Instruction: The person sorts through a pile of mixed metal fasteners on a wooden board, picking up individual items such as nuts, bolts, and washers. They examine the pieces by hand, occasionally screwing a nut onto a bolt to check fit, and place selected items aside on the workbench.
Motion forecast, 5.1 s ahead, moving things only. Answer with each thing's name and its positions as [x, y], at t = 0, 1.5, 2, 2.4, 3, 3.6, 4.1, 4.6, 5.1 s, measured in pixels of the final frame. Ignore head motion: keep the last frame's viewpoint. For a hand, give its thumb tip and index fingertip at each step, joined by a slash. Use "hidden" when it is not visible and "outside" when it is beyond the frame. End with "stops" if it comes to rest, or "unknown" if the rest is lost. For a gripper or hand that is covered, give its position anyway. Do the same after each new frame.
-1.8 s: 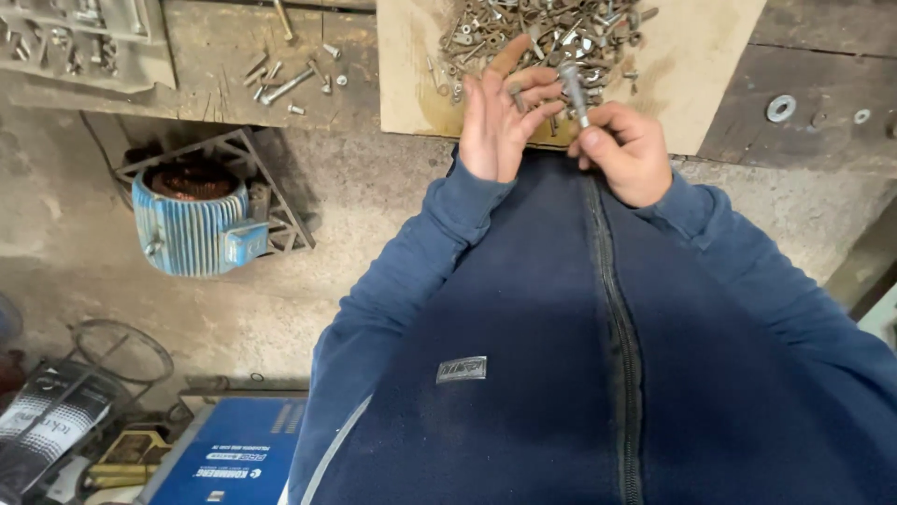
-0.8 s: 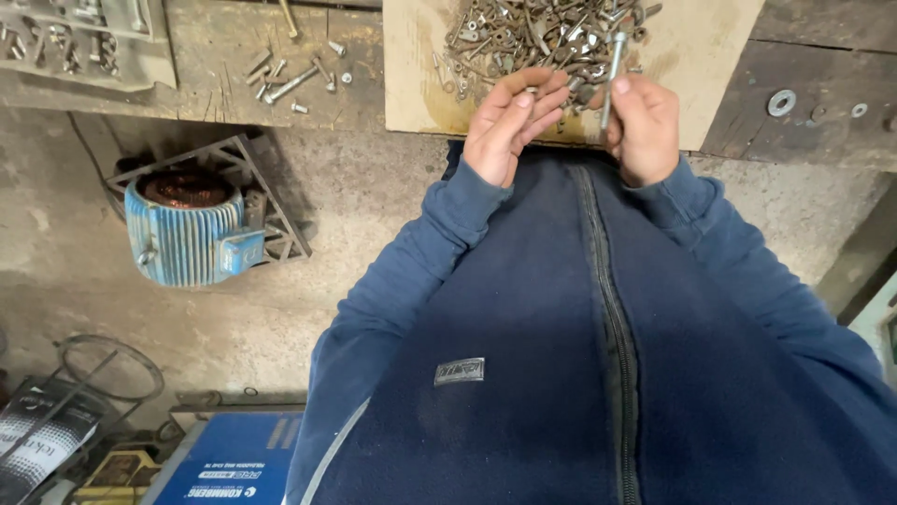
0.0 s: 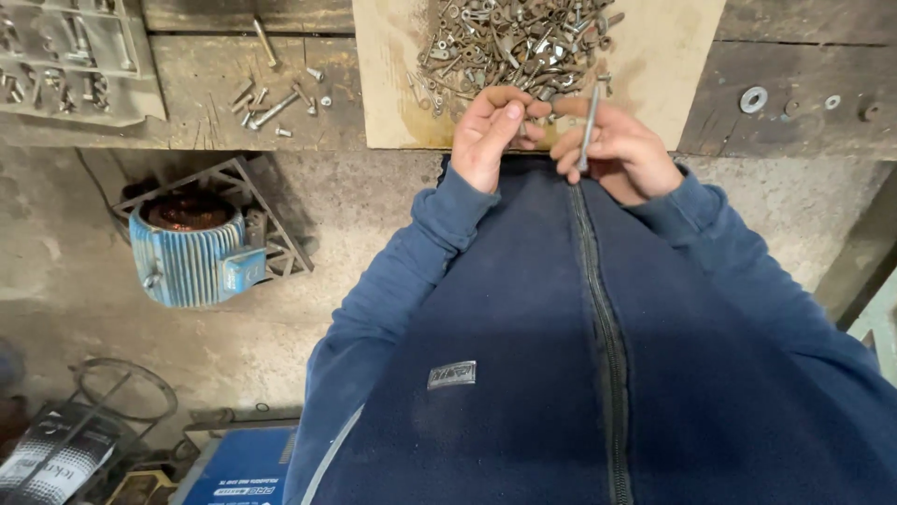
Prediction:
long silver hex bolt: [590, 126] [548, 201] [568, 180] [563, 176] [590, 148] [598, 142] [621, 140] [625, 151] [636, 139]
short rusty bolt: [523, 126] hidden [549, 167] [547, 155] [543, 138] [554, 138] [569, 139] [573, 144] [578, 146]
left hand: [514, 113]/[522, 99] [533, 143]/[539, 141] [539, 151]/[547, 146] [543, 152]/[549, 145] [534, 136]/[550, 101] [538, 135]/[559, 98] [557, 139]/[580, 113] [555, 151]/[570, 128] [555, 162]/[563, 143]
right hand: [589, 148]/[561, 107] [544, 216]/[544, 236] [564, 195]/[548, 220] [559, 194]/[550, 227] [571, 169]/[549, 175] [565, 161]/[559, 154] [580, 151]/[581, 138] [583, 154]/[589, 138] [598, 145]/[598, 135]

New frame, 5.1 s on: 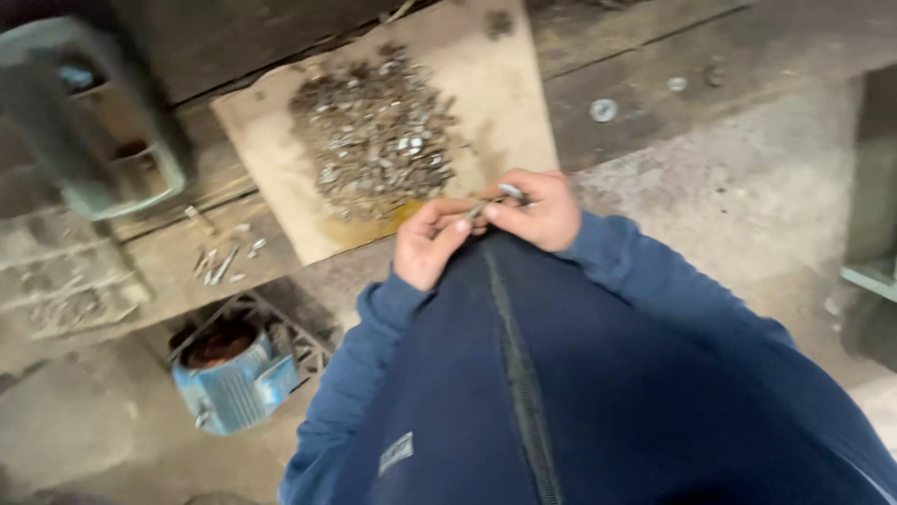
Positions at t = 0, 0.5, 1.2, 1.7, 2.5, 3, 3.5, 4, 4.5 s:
long silver hex bolt: [513, 194] [607, 70] [651, 16] [570, 184] [387, 207] [278, 220] [224, 244] [210, 248] [210, 248]
short rusty bolt: [475, 212] [581, 75] hidden hidden hidden hidden hidden hidden hidden
left hand: [467, 228]/[471, 207] [548, 218]/[549, 209] [565, 226]/[566, 215] [613, 219]/[611, 206] [483, 224]/[478, 209] [269, 266]/[261, 260] [203, 287]/[194, 281] [198, 277]/[183, 266] [383, 193]/[379, 163]
right hand: [482, 211]/[482, 201] [586, 93]/[593, 78] [658, 27]/[666, 3] [575, 204]/[571, 185] [490, 228]/[496, 219] [393, 278]/[376, 253] outside outside [460, 206]/[457, 187]

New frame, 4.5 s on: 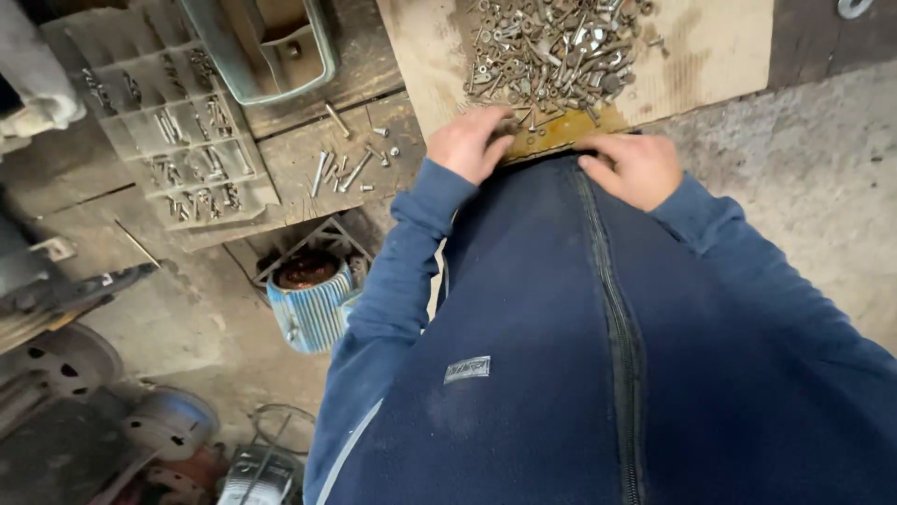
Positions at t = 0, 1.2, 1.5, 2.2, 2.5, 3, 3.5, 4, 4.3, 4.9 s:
large shiny washer: hidden hidden [601, 54] [601, 54] [601, 54] [608, 65] [608, 76] [609, 88] [610, 97] [641, 100]
pile of mixed fasteners: [554, 49] [563, 58] [574, 66] [581, 66] [565, 74] [549, 71] stops
left hand: [510, 142]/[513, 112] [572, 110]/[567, 75] [572, 108]/[570, 58] [575, 93]/[565, 29] [525, 114]/[523, 66] [562, 117]/[556, 73] [580, 119]/[585, 85] [574, 117]/[578, 91] [579, 103]/[595, 85] [612, 123]/[616, 99]
right hand: [588, 160]/[586, 142] [597, 85]/[589, 53] [621, 72]/[618, 37] [630, 60]/[630, 12] [634, 68]/[631, 40] [615, 66]/[627, 56] [602, 59]/[619, 35] [608, 68]/[616, 56] [617, 97]/[615, 93] [650, 111]/[652, 106]

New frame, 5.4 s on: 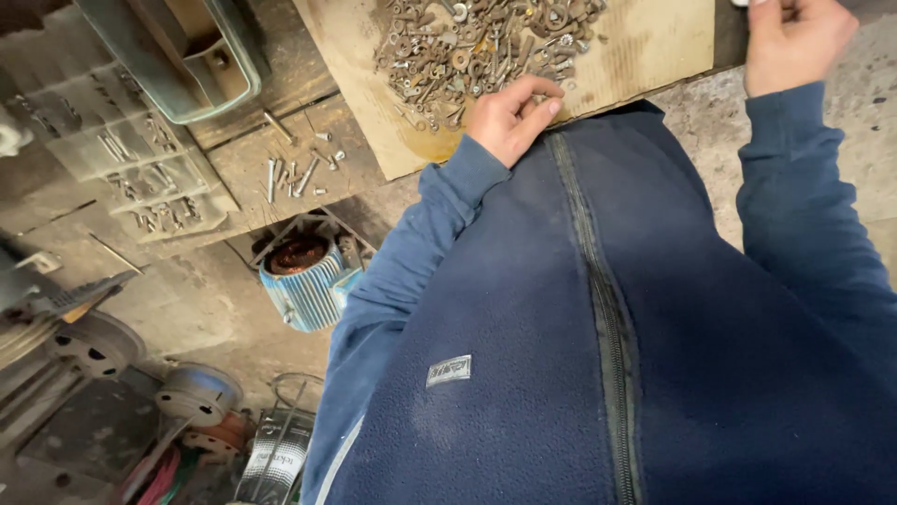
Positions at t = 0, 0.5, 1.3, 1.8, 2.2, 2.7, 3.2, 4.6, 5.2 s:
large shiny washer: [740, 3] outside stops
rusty flat washer: hidden hidden hidden hidden hidden [509, 88] [511, 87] [529, 72] [536, 81]
left hand: [554, 106]/[556, 98] [544, 98]/[549, 94] [537, 104]/[542, 93] [539, 107]/[544, 92] [539, 100]/[547, 81] [492, 79]/[519, 55] [511, 112]/[520, 50] [525, 94]/[528, 63] [528, 95]/[532, 73]
right hand: outside/[768, 12] [635, 34]/[647, 28] [571, 18]/outside [566, 24]/outside [584, 60]/[607, 18] [563, 49]/[561, 32] [554, 42]/[560, 27] [559, 73]/[561, 62] [549, 69]/[560, 66]

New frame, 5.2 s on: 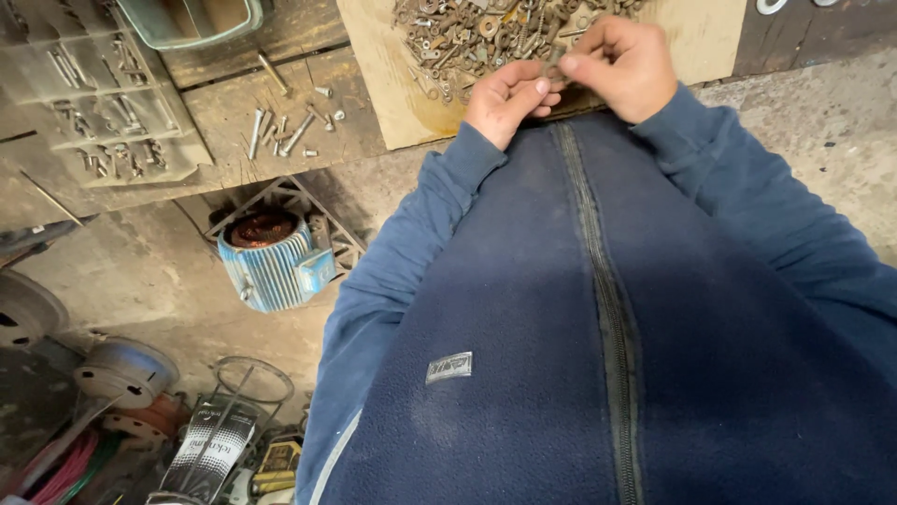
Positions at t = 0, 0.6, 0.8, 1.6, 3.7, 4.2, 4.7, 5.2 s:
rusty flat washer: [552, 76] [555, 89] [557, 84] [561, 92] hidden hidden hidden hidden
short bolt with round washer head: hidden hidden hidden hidden [573, 71] [573, 71] [574, 86] [554, 84]
left hand: [542, 89]/[548, 67] [548, 97]/[558, 85] [550, 98]/[554, 98] [549, 97]/[553, 92] [546, 83]/[552, 59] [554, 103]/[561, 82] [564, 101]/[573, 67] [551, 110]/[555, 68]
right hand: [569, 65]/[580, 64] [567, 96]/[568, 77] [570, 95]/[563, 74] [559, 100]/[559, 72] unknown

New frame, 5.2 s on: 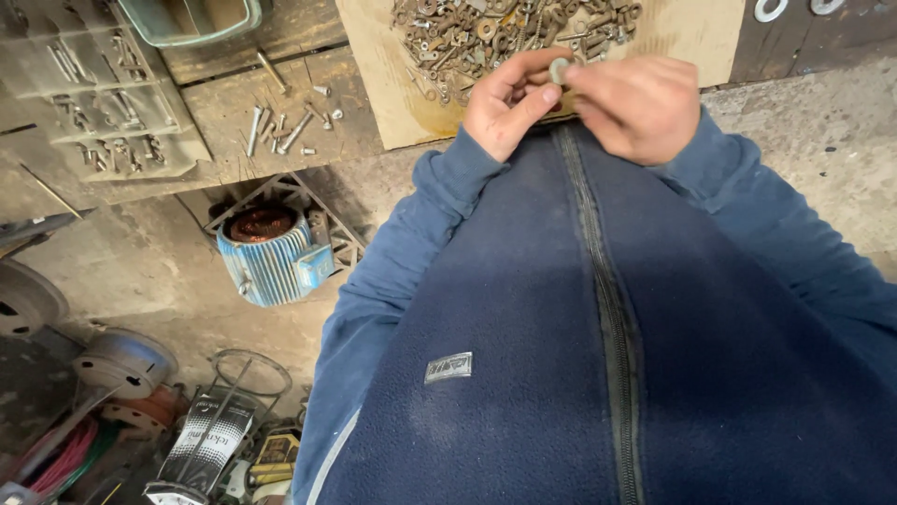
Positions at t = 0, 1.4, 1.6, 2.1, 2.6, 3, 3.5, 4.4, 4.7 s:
short bolt with round washer head: [561, 70] [572, 121] [574, 140] [576, 143] [590, 152] [598, 162] [589, 148] [586, 131] [577, 124]
left hand: [557, 97]/[562, 53] [567, 145]/[573, 107] [569, 159]/[575, 130] [571, 165]/[576, 130] [596, 169]/[596, 127] [601, 186]/[606, 122] [581, 168]/[600, 130] [560, 134]/[599, 109] [556, 123]/[590, 103]
right hand: [580, 92]/[568, 68] [582, 121]/[593, 106] [578, 139]/[589, 123] [577, 143]/[594, 131] [604, 153]/[597, 156] [619, 139]/[605, 188] [610, 162]/[597, 195] [620, 146]/[598, 183] [603, 144]/[588, 169]

